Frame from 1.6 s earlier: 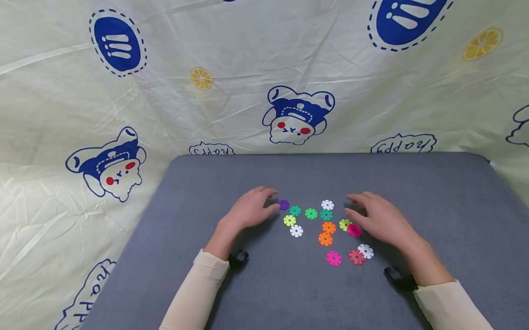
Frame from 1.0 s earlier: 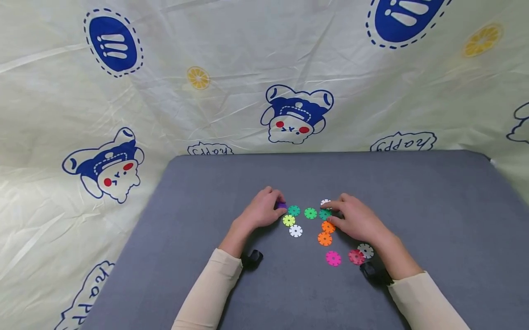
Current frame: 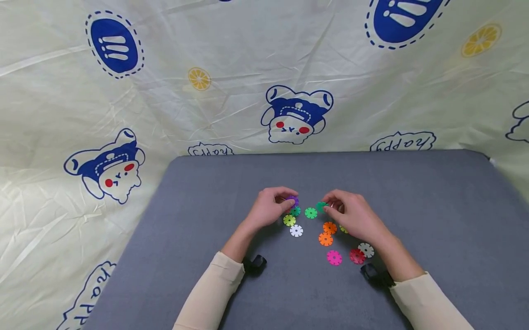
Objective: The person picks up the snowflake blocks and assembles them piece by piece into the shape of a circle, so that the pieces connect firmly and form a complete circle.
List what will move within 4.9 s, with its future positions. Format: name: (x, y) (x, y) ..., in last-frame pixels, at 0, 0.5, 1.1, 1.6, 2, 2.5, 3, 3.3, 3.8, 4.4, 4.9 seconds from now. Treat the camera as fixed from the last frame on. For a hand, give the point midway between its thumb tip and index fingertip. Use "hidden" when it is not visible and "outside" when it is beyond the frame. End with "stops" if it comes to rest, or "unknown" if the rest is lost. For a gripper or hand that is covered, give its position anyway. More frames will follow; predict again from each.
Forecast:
purple snowflake block: (293, 201) (301, 205) (302, 207) (302, 211) (302, 212) (303, 212) (303, 208) stops
teal snowflake block: (322, 206) (314, 208) (314, 208) (311, 210) (311, 210) (310, 210) (313, 210) (310, 204) stops
orange snowflake block: (330, 228) (330, 228) (330, 228) (330, 228) (330, 228) (330, 228) (330, 228) (330, 228) (330, 226) (327, 207) (323, 209)
left hand: (304, 199) (312, 202) stops
right hand: (331, 207) (324, 209) (325, 209) (322, 211) (323, 211) (322, 213) (326, 208) (332, 214) (334, 226) (333, 210) (330, 211)

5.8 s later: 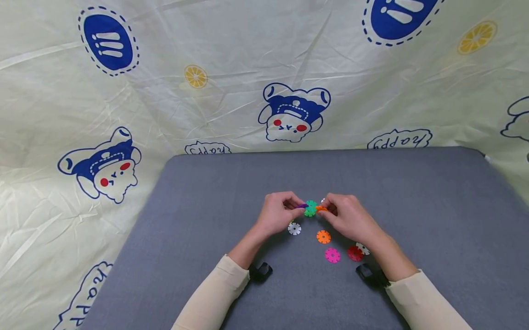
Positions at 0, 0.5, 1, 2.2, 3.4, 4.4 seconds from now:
purple snowflake block: (302, 206) (304, 208) (301, 219) stops
teal snowflake block: (312, 206) (312, 207) (309, 211) (304, 210) (307, 213) (307, 216)
orange snowflake block: (322, 209) (322, 207) (316, 209) (310, 203) (313, 206) (311, 209)
orange snowflake block: (323, 237) (323, 237) (323, 237) (323, 235) (326, 201) (319, 207)
right hand: (328, 213) (327, 209) (323, 212) (328, 235) (333, 197) (327, 202)

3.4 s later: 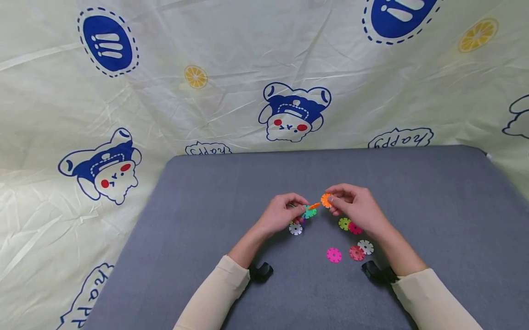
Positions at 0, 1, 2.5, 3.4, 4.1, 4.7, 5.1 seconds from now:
purple snowflake block: (301, 220) (300, 222) (302, 237) (303, 235) (301, 236) (299, 236) (297, 234)
teal snowflake block: (308, 213) (308, 216) (300, 226) stops
orange snowflake block: (314, 206) (312, 209) (304, 216) stops
orange snowflake block: (326, 201) (320, 207) (310, 210) stops
yellow-green snowflake block: (345, 224) (345, 224) (345, 224) (342, 221) (327, 208) (319, 207) (318, 208)
right hand: (334, 196) (328, 202) (331, 205) (349, 218) (335, 207) (330, 207) (328, 209)

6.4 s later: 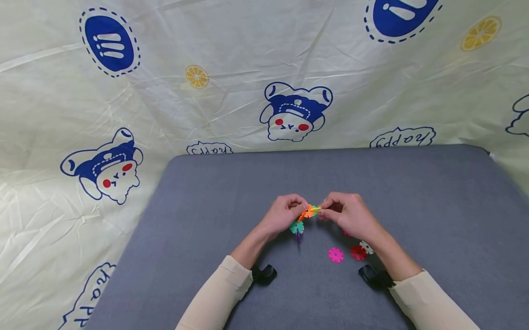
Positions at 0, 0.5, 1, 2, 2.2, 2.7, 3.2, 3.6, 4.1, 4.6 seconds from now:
magenta snowflake block: (349, 231) (349, 231) (349, 231) (345, 223) (340, 215) (332, 204) (329, 204) stops
right hand: (328, 212) (327, 208) (334, 212) (352, 220) (347, 210) (339, 200) (336, 198) stops

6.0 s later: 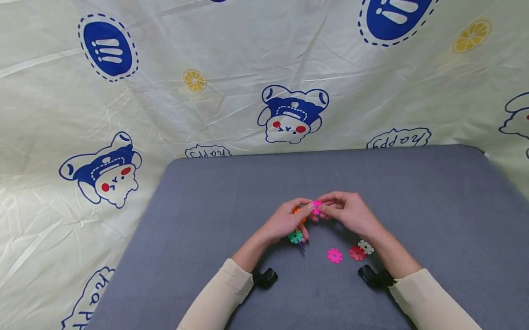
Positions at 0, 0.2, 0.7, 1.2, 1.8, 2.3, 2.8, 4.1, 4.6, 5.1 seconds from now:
purple snowflake block: (301, 247) (301, 248) (298, 241) (297, 241) (292, 242) (291, 243) (292, 244) (293, 248) (283, 238) (272, 229)
teal snowflake block: (296, 237) (295, 237) (291, 232) (290, 232) (288, 233) (288, 235) (288, 236) (288, 239) (277, 229) (266, 223)
orange snowflake block: (298, 212) (298, 212) (289, 206) (290, 206) (295, 210) (299, 214) (300, 214) hidden hidden hidden
magenta snowflake block: (317, 207) (314, 207) (307, 202) (307, 203) (308, 205) (309, 207) (310, 208) (311, 212) (296, 202) (282, 196)
pink snowflake block: (335, 256) (335, 256) (335, 256) (332, 244) (330, 231) (325, 209) (321, 208) (315, 210) (304, 200) (290, 194)
left hand: (323, 205) (324, 206) (315, 196) (315, 197) (316, 199) (318, 201) (318, 202) (319, 204) (306, 195) (292, 189)
right hand: (326, 204) (324, 204) (329, 234) (332, 240) (336, 229) (333, 210) (331, 210) (326, 211) (324, 214) (305, 232)

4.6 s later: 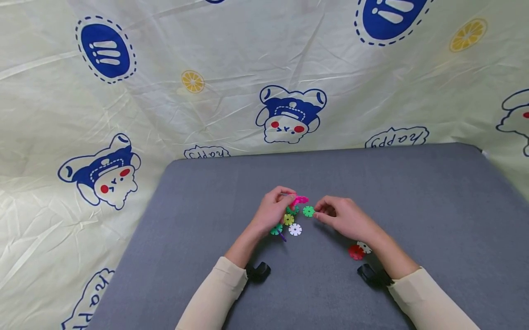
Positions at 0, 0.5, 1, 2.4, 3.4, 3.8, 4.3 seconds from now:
purple snowflake block: (282, 237) (271, 229) (273, 231) (285, 240) (284, 242) stops
teal snowflake block: (276, 229) (265, 223) (267, 224) (276, 233) (276, 235) stops
magenta snowflake block: (295, 202) (281, 196) (284, 198) (292, 203) (293, 206) (295, 209) (297, 209)
pink snowflake block: (303, 200) (288, 193) (291, 196) (298, 201) (299, 204) stops
green snowflake block: (308, 211) (309, 211) (308, 213) (347, 213) (346, 214) (347, 216) (337, 210)
teal snowflake block: (293, 210) (293, 210) (294, 209) (335, 205) stops
yellow-green snowflake block: (288, 219) (288, 219) (289, 218) (328, 214) stops
white snowflake block: (295, 229) (295, 229) (295, 230) (330, 226) stops
left hand: (304, 195) (290, 189) (293, 191) (301, 198) (304, 200) (307, 202) (308, 203)
right hand: (322, 213) (304, 232) (304, 234) (343, 190) (355, 212) (353, 211) (343, 204)

